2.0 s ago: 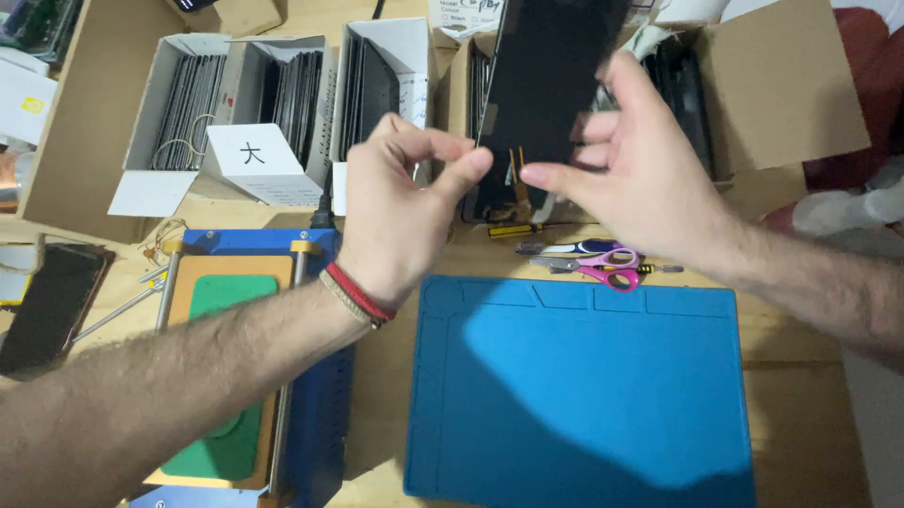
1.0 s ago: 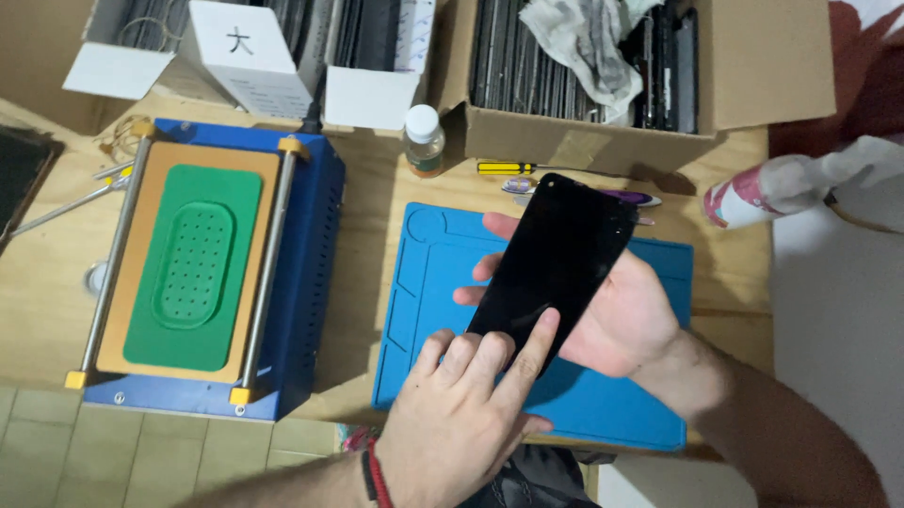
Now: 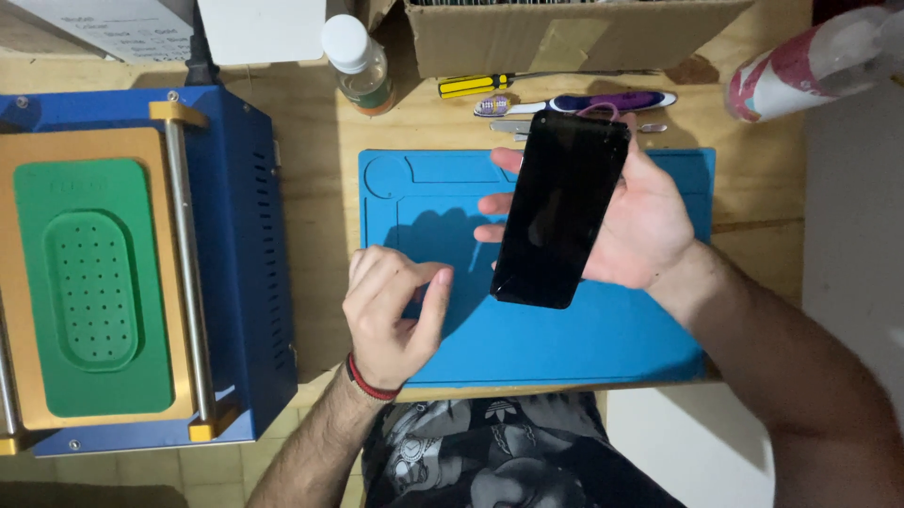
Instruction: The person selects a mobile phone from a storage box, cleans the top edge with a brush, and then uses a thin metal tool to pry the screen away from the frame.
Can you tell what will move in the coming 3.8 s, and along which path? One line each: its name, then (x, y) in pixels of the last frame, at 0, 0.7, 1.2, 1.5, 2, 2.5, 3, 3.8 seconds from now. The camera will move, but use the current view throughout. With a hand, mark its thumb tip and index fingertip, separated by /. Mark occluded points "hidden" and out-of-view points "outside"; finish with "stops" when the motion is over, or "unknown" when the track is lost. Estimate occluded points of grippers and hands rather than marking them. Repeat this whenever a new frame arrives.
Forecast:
black phone screen: (559, 209) (567, 216) (560, 232) (536, 198) (461, 177) (517, 234) (490, 254) (489, 283)
purple and white toothbrush: (576, 103) (576, 103) (576, 103) (576, 103) (576, 103) (556, 106) (662, 82) (614, 187)
left hand: (445, 271)/(448, 280) (508, 298)/(489, 298) (508, 304)/(484, 305) (505, 261)/(470, 300) (479, 203)/(444, 144) (524, 240)/(508, 209) (514, 246)/(491, 240) (504, 243)/(509, 211)
right hand: (625, 121)/(499, 158) (647, 126)/(501, 170) (642, 140)/(494, 186) (566, 181)/(543, 135) (721, 70)/(702, 95) (638, 119)/(599, 86) (660, 102)/(668, 72) (640, 204)/(644, 167)

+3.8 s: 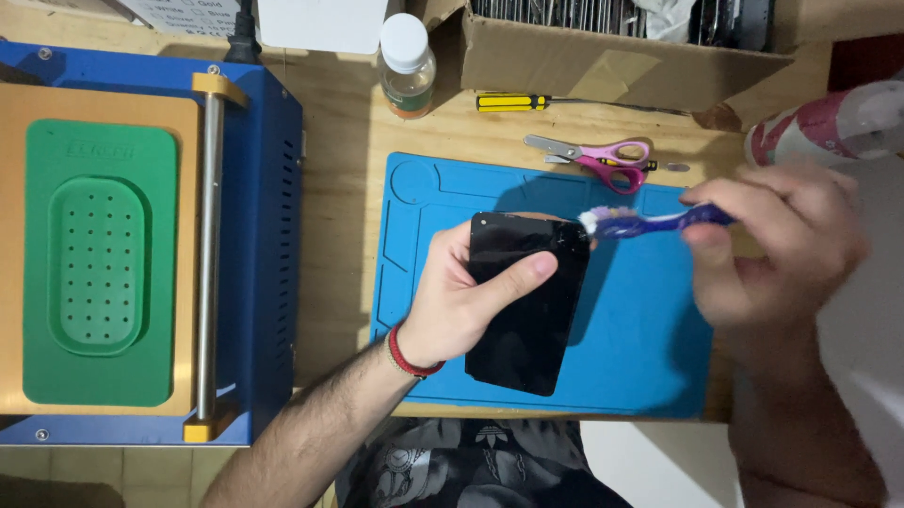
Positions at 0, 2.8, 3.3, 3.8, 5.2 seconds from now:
purple and white toothbrush: (681, 220) hidden (682, 222) (658, 234) (682, 224)
left hand: (548, 263)/(555, 232) (555, 269)/(566, 240) (565, 267)/(578, 240) (561, 262)/(573, 241) (565, 267)/(571, 257)

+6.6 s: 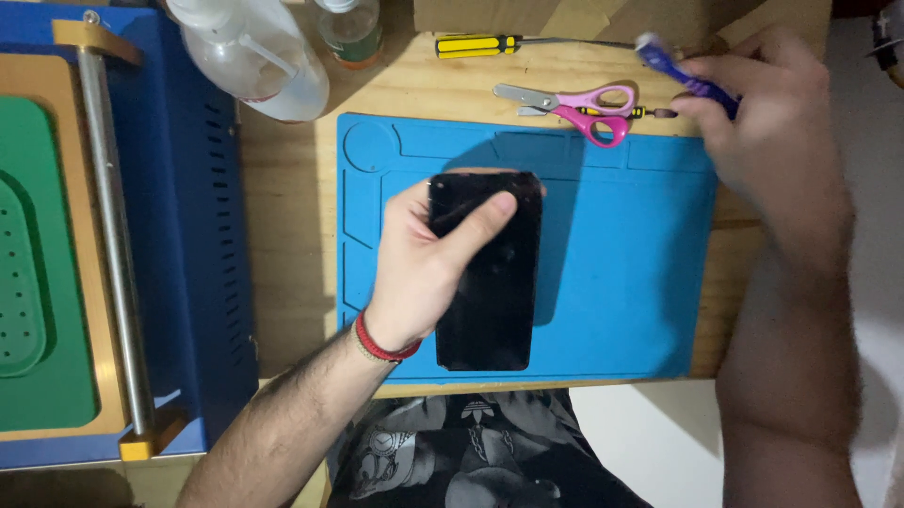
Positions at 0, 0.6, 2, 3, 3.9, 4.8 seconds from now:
black phone screen: (486, 270) (506, 303) (505, 311) (503, 306) (491, 292) (526, 276)
purple and white toothbrush: (706, 89) (682, 80) (681, 119) stops
thin metal scalpel: (600, 42) (600, 42) (676, 51) (670, 83) (733, 128) (660, 165)
left hand: (512, 200)/(524, 187) (559, 255)/(570, 244) (562, 264)/(573, 254) (557, 256)/(564, 246) (517, 220)/(532, 201) (555, 245)/(567, 229)
right hand: (682, 99)/(690, 60) (627, 87)/(616, 77) (681, 52)/(694, 55) (709, 97)/(709, 92) (650, 172)/(666, 153) (623, 206)/(653, 192)

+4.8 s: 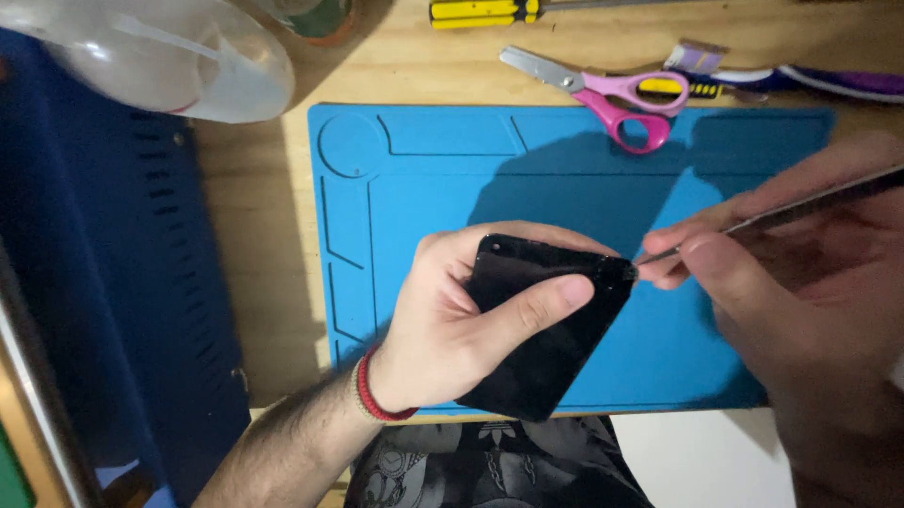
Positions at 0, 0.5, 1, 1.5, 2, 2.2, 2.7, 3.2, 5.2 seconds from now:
black phone screen: (544, 325) (547, 309) (548, 305) (539, 304) (541, 302) (535, 303) (529, 309) (533, 324) hidden
thin metal scalpel: (784, 214) (753, 233) (751, 233) (736, 211) (743, 200) (734, 197) (738, 167) (721, 150) (553, 214)
left hand: (586, 285)/(604, 258) (585, 270)/(605, 247) (584, 271)/(601, 244) (578, 257)/(594, 235) (574, 251)/(581, 226) (571, 249)/(578, 230) (572, 256)/(580, 242) (576, 263)/(589, 245) unknown
right hand: (689, 221)/(737, 200) (710, 237)/(742, 204) (707, 239)/(738, 203) (665, 216)/(704, 192) (659, 199)/(689, 189) (647, 199)/(671, 195) (638, 210)/(663, 200) (642, 213)/(660, 199) unknown

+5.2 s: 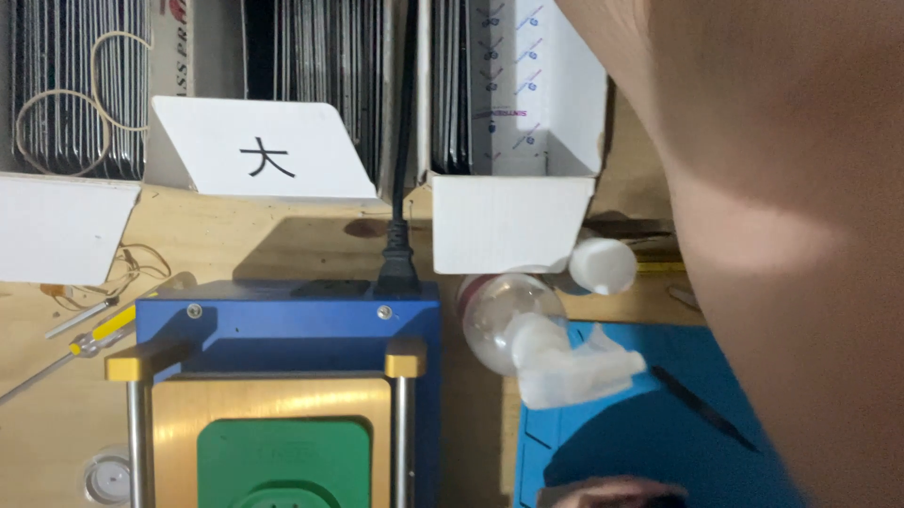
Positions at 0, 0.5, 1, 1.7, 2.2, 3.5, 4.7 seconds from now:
black phone screen: hidden hidden outside outside outside outside (751, 493)
thin metal scalpel: (695, 405) (695, 405) (695, 405) (811, 372) outside outside outside

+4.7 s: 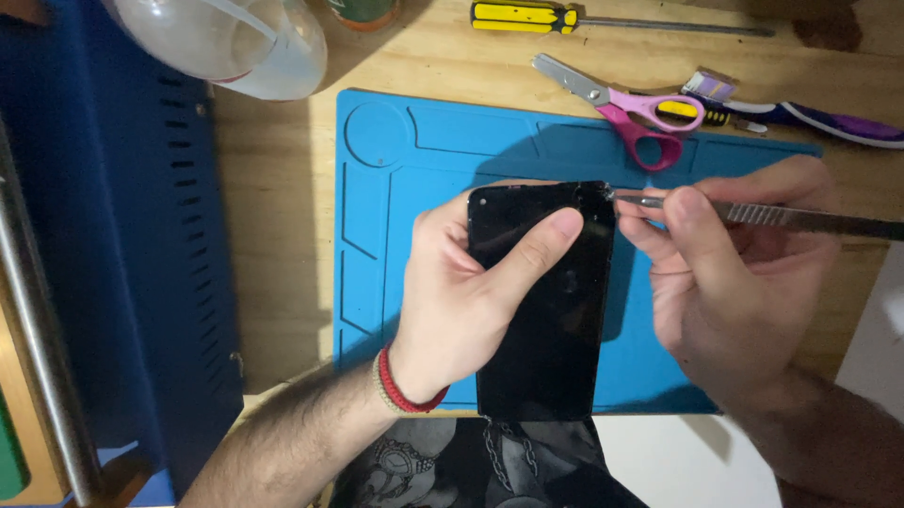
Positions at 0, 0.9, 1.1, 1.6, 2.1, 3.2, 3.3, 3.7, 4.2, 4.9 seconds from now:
black phone screen: (541, 296) (551, 287) (553, 287) (552, 285) (550, 309) (568, 303) (568, 302) (563, 301) stops
thin metal scalpel: (770, 216) (730, 204) (727, 202) (714, 194) (801, 171) (791, 258) (786, 257) (775, 255) (774, 229) (772, 240)
left hand: (572, 219)/(576, 207) (564, 211)/(560, 210) (566, 211)/(563, 209) (563, 210)/(551, 218) (598, 252)/(599, 237) (613, 275)/(624, 255) (611, 274)/(623, 253) (604, 269)/(618, 247) (600, 258)/(608, 236) (601, 255)/(610, 233)
right hand: (679, 196)/(717, 194) (654, 185)/(682, 183) (656, 182)/(682, 181) (655, 180)/(675, 178) (738, 151)/(760, 152) (745, 240)/(719, 266) (748, 244)/(745, 250) (744, 236)/(703, 256) (722, 198)/(691, 231) (725, 214)/(689, 252)

